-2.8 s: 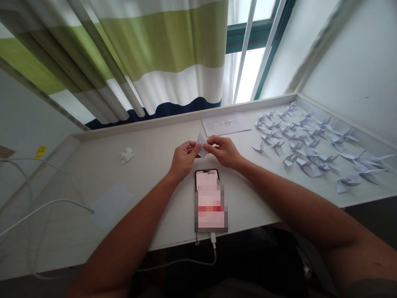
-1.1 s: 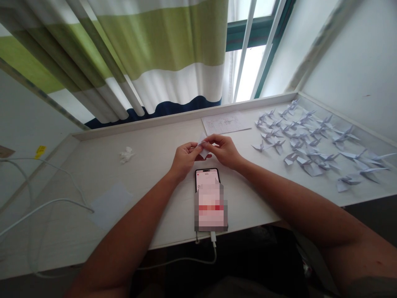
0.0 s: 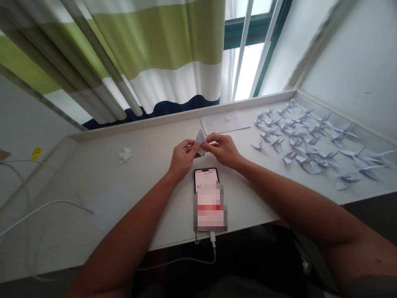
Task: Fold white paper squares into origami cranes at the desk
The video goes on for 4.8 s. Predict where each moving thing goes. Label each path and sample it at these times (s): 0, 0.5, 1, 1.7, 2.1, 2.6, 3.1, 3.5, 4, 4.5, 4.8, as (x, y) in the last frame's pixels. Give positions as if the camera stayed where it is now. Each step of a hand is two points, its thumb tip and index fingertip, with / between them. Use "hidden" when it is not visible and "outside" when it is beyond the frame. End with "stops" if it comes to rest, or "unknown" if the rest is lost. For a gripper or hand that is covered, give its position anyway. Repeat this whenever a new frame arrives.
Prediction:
left hand: (204, 142)/(199, 145) (201, 140)/(199, 146) (204, 146)/(201, 143) (197, 150)/(200, 143) (202, 147)/(203, 142) (204, 148)/(203, 143) (206, 148)/(201, 143) (204, 143)/(198, 143) (206, 146)/(199, 143) (201, 144)/(200, 140) (199, 141)/(199, 141)
right hand: (197, 144)/(203, 146) (198, 143)/(203, 147) (202, 147)/(201, 137) (202, 152)/(197, 152) (202, 148)/(200, 151) (201, 147)/(202, 151) (201, 143)/(201, 148) (203, 144)/(202, 145) (203, 145)/(205, 146) (201, 145)/(198, 146) (199, 146)/(197, 147)

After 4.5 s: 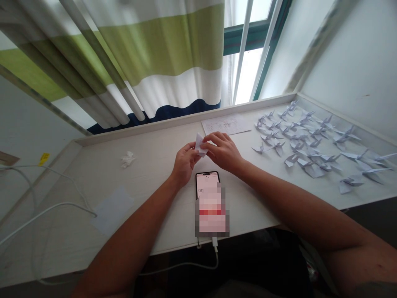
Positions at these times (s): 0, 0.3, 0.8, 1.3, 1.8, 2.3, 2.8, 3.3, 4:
left hand: (202, 148)/(202, 144) (201, 145)/(201, 145) (200, 151)/(203, 149) (203, 151)/(203, 150) (202, 153)/(203, 155) (202, 155)/(201, 154) (202, 150)/(193, 143) (204, 147)/(195, 146) (203, 151)/(198, 149)

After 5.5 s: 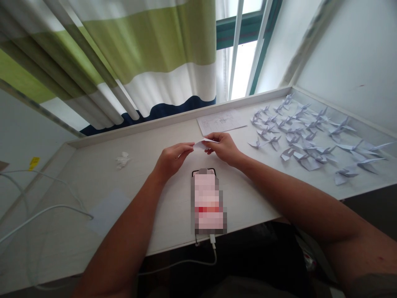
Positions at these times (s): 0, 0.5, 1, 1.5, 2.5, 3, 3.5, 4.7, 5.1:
partly folded white origami paper: (203, 144) (203, 145) (200, 150) (202, 150) (195, 154) (196, 151) (196, 154) (199, 154) (200, 154)
left hand: (193, 152)/(195, 152) (194, 150)/(195, 151) (194, 144)/(194, 144) (204, 154)/(201, 155) (196, 157)/(196, 150) (194, 141)/(199, 149) (200, 146)/(201, 154) (204, 146)/(203, 153) (205, 150)/(202, 154)
right hand: (199, 142)/(202, 143) (197, 144)/(202, 144) (196, 148)/(199, 147) (194, 153)/(196, 151) (198, 149)/(201, 149) (199, 146)/(200, 140) (199, 143)/(200, 141) (197, 141)/(203, 151) (200, 136)/(205, 152)

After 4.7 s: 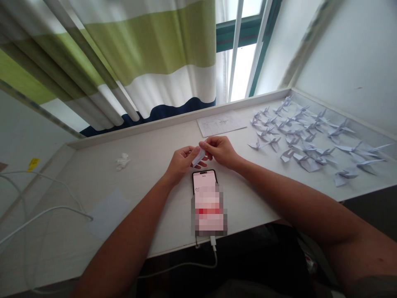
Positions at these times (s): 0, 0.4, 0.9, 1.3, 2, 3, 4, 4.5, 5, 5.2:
partly folded white origami paper: (199, 156) (200, 155) (202, 146) (204, 142) (205, 140) (205, 144) (204, 142) (204, 142) (200, 151) (200, 153)
left hand: (204, 147)/(203, 155) (206, 152)/(203, 155) (207, 153)/(197, 150) (204, 152)/(201, 150) (196, 149)/(196, 150) (203, 152)/(199, 147) (202, 151)/(200, 152) (203, 149)/(193, 151) (204, 147)/(205, 157) (207, 149)/(208, 155)
right hand: (197, 143)/(204, 152) (200, 138)/(206, 154) (202, 136)/(207, 147) (203, 135)/(205, 144) (207, 130)/(208, 139) (203, 135)/(207, 146) (204, 134)/(206, 143) (206, 132)/(208, 141) (197, 144)/(202, 152) (197, 143)/(202, 152)

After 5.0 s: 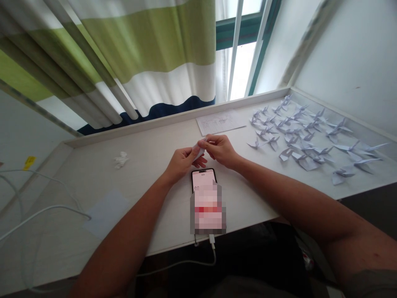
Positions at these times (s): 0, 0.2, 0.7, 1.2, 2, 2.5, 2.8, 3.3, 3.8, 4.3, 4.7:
partly folded white origami paper: (199, 150) (199, 152) (200, 150) (201, 149) (201, 146) (202, 143) (202, 142) (191, 146) (198, 154) stops
left hand: (203, 145)/(204, 156) (206, 147)/(207, 154) (209, 156)/(208, 155) (201, 147)/(206, 155) (200, 146)/(201, 157) (198, 145)/(200, 149) (202, 149)/(200, 144) (193, 140)/(193, 141) (203, 148)/(194, 150) (202, 148)/(196, 148) (205, 150)/(197, 148)
right hand: (196, 142)/(202, 150) (197, 142)/(201, 150) (196, 143)/(204, 151) (200, 138)/(208, 149) (202, 136)/(208, 147) (204, 133)/(208, 144) (204, 131)/(207, 141) (194, 148)/(200, 150) (198, 145)/(199, 148) stops

